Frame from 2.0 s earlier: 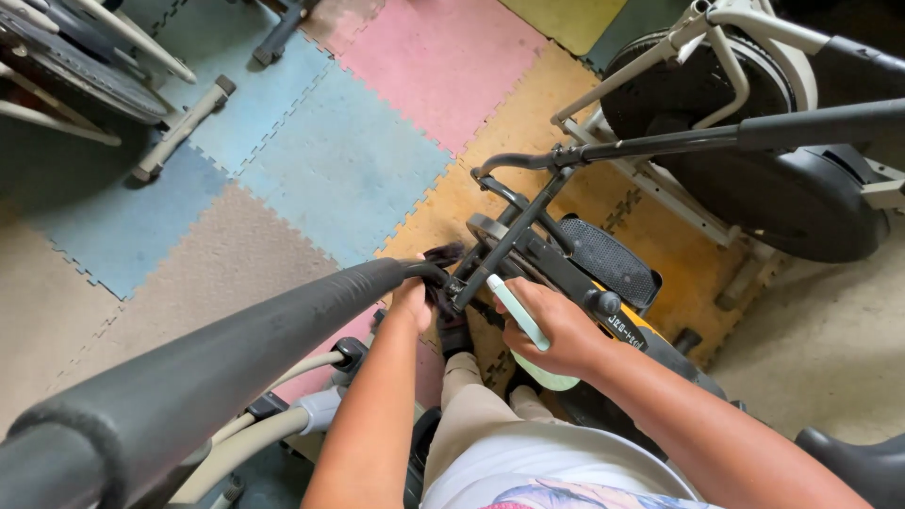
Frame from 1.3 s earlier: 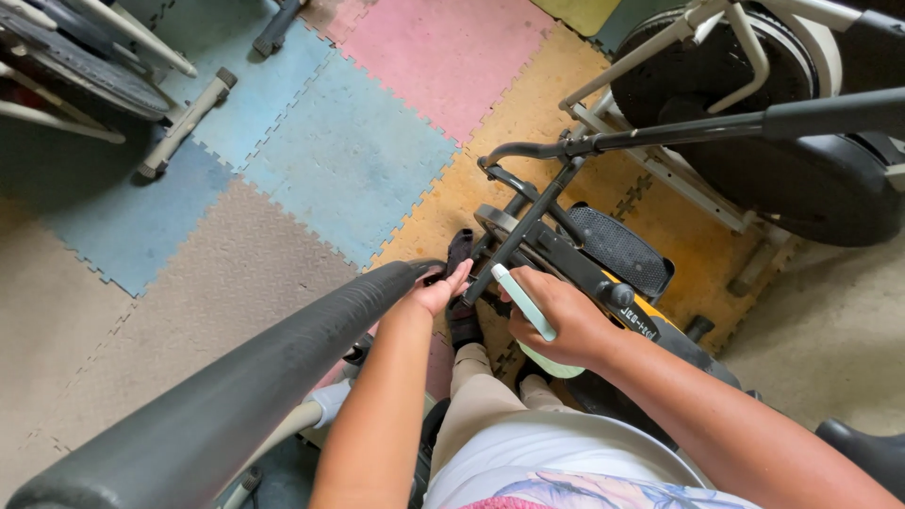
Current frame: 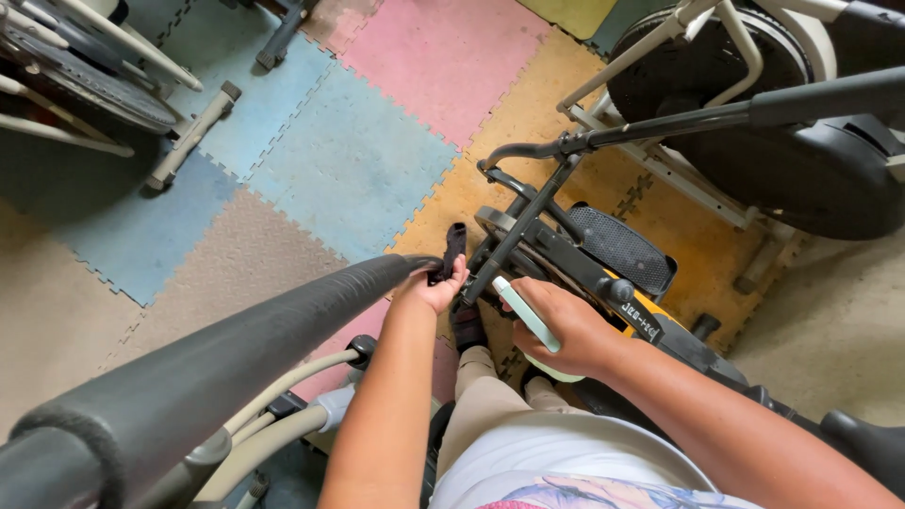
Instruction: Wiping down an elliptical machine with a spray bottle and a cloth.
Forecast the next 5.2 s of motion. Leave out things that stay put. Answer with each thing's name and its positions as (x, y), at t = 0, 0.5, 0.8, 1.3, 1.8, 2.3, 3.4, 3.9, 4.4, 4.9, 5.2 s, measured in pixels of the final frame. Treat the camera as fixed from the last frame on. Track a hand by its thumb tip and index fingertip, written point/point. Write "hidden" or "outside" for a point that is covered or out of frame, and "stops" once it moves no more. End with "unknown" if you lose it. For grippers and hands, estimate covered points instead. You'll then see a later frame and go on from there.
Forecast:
pale green spray bottle: (542, 339) (520, 349) (522, 354) (548, 344) (522, 411) (553, 413) (475, 470) (461, 396) (455, 371) (451, 356) (449, 350)
dark cleaning cloth: (451, 252) (410, 273) (445, 249) (421, 313) (479, 354) (515, 345) (564, 322) (552, 306) (517, 204) (460, 290) (449, 288)
left hand: (430, 265)/(449, 258) (388, 260)/(408, 263) (418, 251)/(439, 251) (411, 300)/(405, 291) (478, 358)/(483, 321) (565, 441)/(536, 378) (488, 449)/(454, 401) (475, 376)/(457, 347) (469, 358)/(452, 328) (462, 351)/(444, 318) (461, 348)/(443, 314)
right hand: (518, 333)/(509, 306) (506, 351)/(490, 321) (506, 359)/(483, 323) (534, 351)/(516, 312) (516, 429)/(485, 389) (528, 394)/(526, 349) (591, 329)/(581, 314) (558, 305)/(551, 291) (542, 234)/(519, 204) (483, 317)/(457, 295) (476, 321)/(461, 314)

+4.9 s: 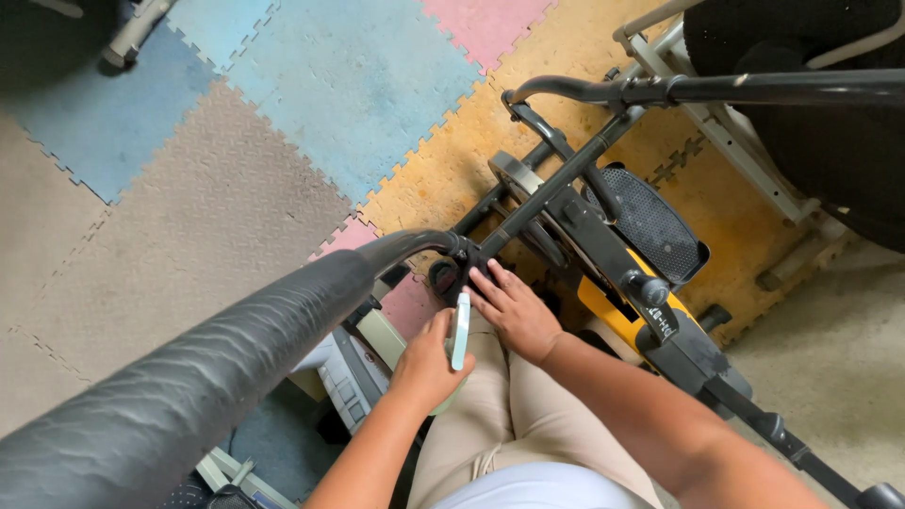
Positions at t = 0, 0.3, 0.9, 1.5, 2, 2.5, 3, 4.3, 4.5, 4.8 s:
pale green spray bottle: (452, 358) (452, 353) (462, 351) (467, 360) (476, 363) (512, 385) (583, 411) (654, 384) (654, 390) (679, 395)
dark cleaning cloth: (474, 276) (462, 272) (554, 170) (583, 156) (611, 246) (604, 293) (675, 354) (707, 364) (689, 306) (693, 321)
left hand: (467, 355)/(451, 310) (467, 354)/(451, 308) (473, 354)/(461, 305) (473, 369)/(474, 314) (481, 377)/(486, 320) (516, 401)/(528, 339) (583, 425)/(602, 374) (658, 403)/(652, 375) (659, 398)/(669, 367) (676, 397)/(703, 365)
right hand: (495, 311)/(470, 281) (487, 317)/(471, 305) (554, 218)/(531, 184) (578, 212)/(565, 161) (569, 284)/(601, 242) (597, 345)/(588, 300) (670, 389)/(676, 349) (684, 407)/(709, 368) (654, 347)/(683, 316) (662, 367)/(685, 331)

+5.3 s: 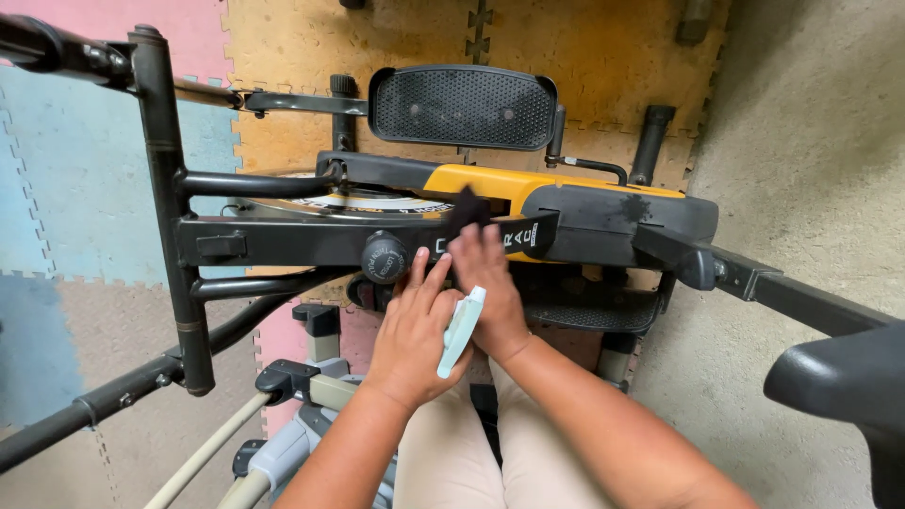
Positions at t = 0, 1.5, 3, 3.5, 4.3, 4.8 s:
pale green spray bottle: (458, 339) (451, 314) (455, 311) (455, 312) (298, 351) (306, 338)
dark cleaning cloth: (468, 216) (494, 159) (389, 167) (475, 164) (428, 160) (410, 197)
left hand: (465, 344)/(461, 302) (460, 273)/(449, 267) (441, 279)/(447, 272) (446, 288)/(450, 279) (333, 304)/(340, 309) (329, 282)/(324, 297)
right hand: (480, 279)/(481, 233) (531, 177)/(500, 149) (434, 189)/(397, 186) (497, 171)/(461, 161) (462, 173)/(428, 149) (435, 208)/(408, 188)

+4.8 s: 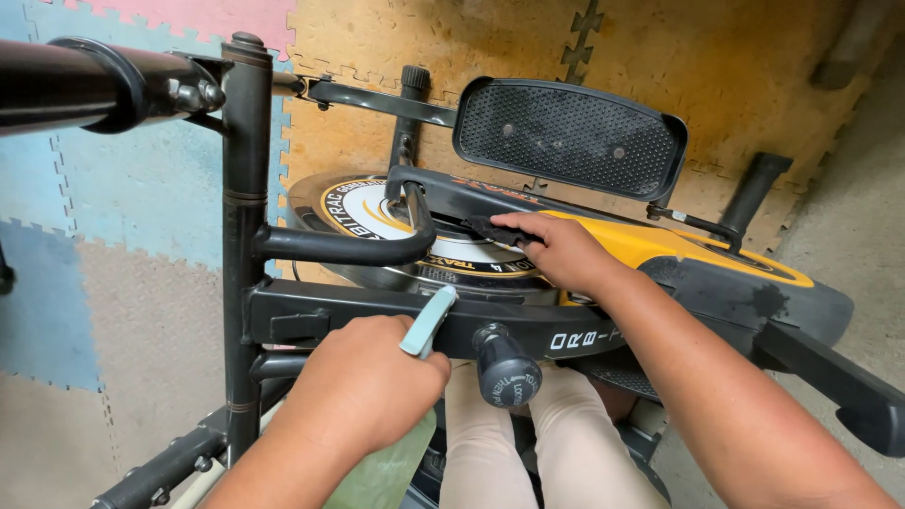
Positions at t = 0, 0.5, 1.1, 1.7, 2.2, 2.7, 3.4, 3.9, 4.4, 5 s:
pale green spray bottle: (400, 424) (417, 432) (420, 204) (376, 137) (366, 183) (367, 176) stops
dark cleaning cloth: (495, 230) (495, 228) (499, 217) (503, 206) (466, 255) (527, 269) (479, 244) (530, 259) (499, 260) (459, 262)
left hand: (434, 358)/(417, 366) (453, 369)/(438, 366) (527, 271)/(565, 227) (430, 237)/(421, 221) (403, 213)/(443, 169) (411, 207)/(452, 165) (401, 199)/(441, 162) (401, 197)/(444, 157) (403, 206)/(443, 156) (410, 199)/(443, 154)
right hand: (522, 247)/(494, 220) (526, 243)/(494, 217) (550, 200)/(539, 177) (521, 224)/(506, 194) (481, 279)/(468, 255) (524, 266)/(518, 269) (466, 258)/(470, 243) (553, 275)/(529, 268) (431, 283)/(409, 281) (487, 276)/(469, 270)

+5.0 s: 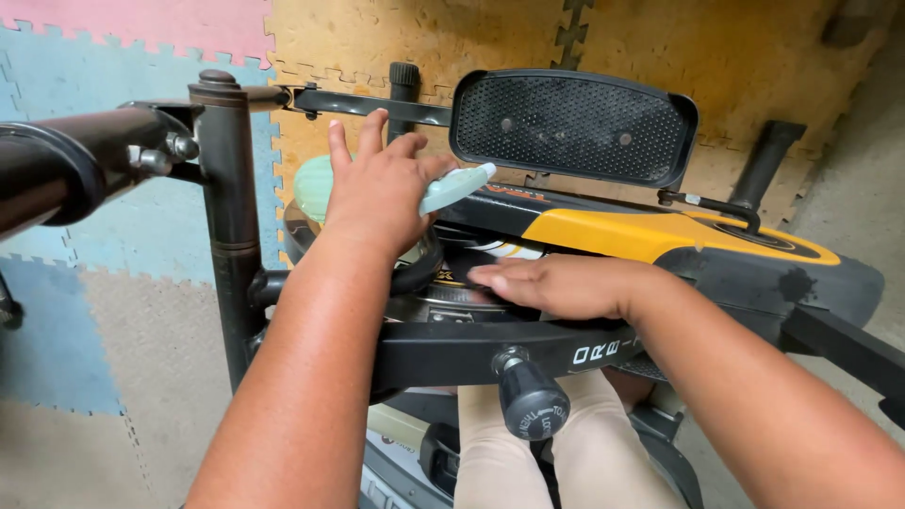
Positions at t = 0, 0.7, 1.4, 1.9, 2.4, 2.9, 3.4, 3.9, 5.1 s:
pale green spray bottle: (372, 191) (378, 190) (381, 186) (405, 190) (303, 489) (430, 508) (428, 481) (445, 458) (512, 448)
dark cleaning cloth: (474, 269) (475, 253) (533, 251) (563, 266) (481, 324) (579, 326) (458, 357) (377, 359) (471, 417)
left hand: (420, 211)/(449, 163) (423, 210)/(452, 159) (430, 206)/(455, 155) (432, 185)/(443, 128) outside/(226, 460) (446, 487)/(418, 446) (438, 479)/(416, 439) (455, 467)/(436, 430) (517, 422)/(489, 419)
right hand: (504, 281)/(484, 275) (506, 262)/(481, 259) (558, 268)/(537, 258) (578, 286)/(560, 261) (526, 318)/(500, 301) (603, 331)/(592, 314) (472, 396)/(433, 388) (432, 370)/(395, 383) (497, 434)/(472, 430)

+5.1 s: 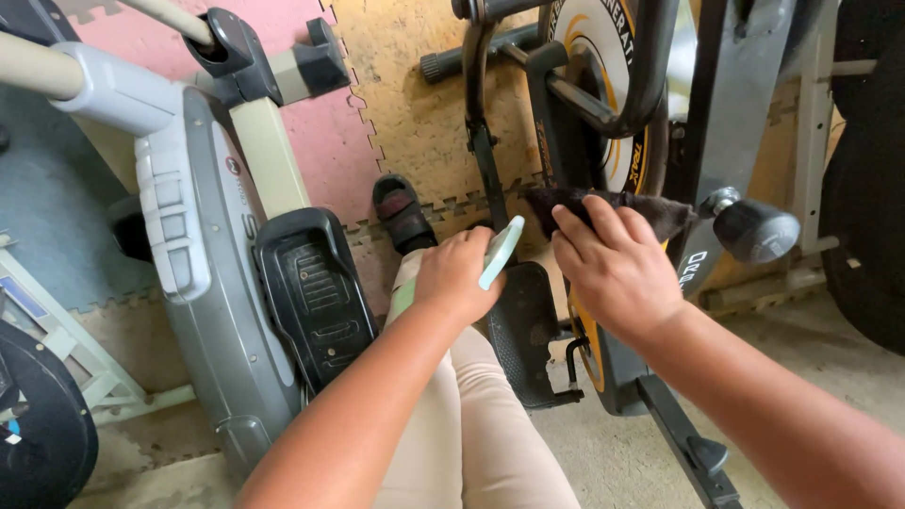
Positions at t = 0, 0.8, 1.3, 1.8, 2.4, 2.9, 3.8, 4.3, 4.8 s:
pale green spray bottle: (455, 279) (482, 289) (472, 289) (485, 286) (498, 290) (499, 294) (496, 306) (504, 309) (514, 313)
dark cleaning cloth: (611, 212) (606, 136) (625, 198) (576, 226) (565, 143) (572, 233) (588, 231) (588, 272) (602, 332)
left hand: (502, 273)/(490, 242) (530, 288)/(525, 253) (517, 292)/(517, 260) (534, 290)/(531, 247) (541, 295)/(541, 258) (541, 299)/(544, 267) (539, 318)/(546, 282) (541, 324)/(555, 290) (545, 336)/(565, 309)
right hand: (580, 247)/(567, 219) (600, 180)/(594, 142) (612, 244)/(610, 206) (564, 267)/(564, 230) (557, 202)/(549, 161) (557, 286)/(558, 243) (575, 280)/(575, 241) (572, 304)/(574, 278) (575, 349)/(591, 332)

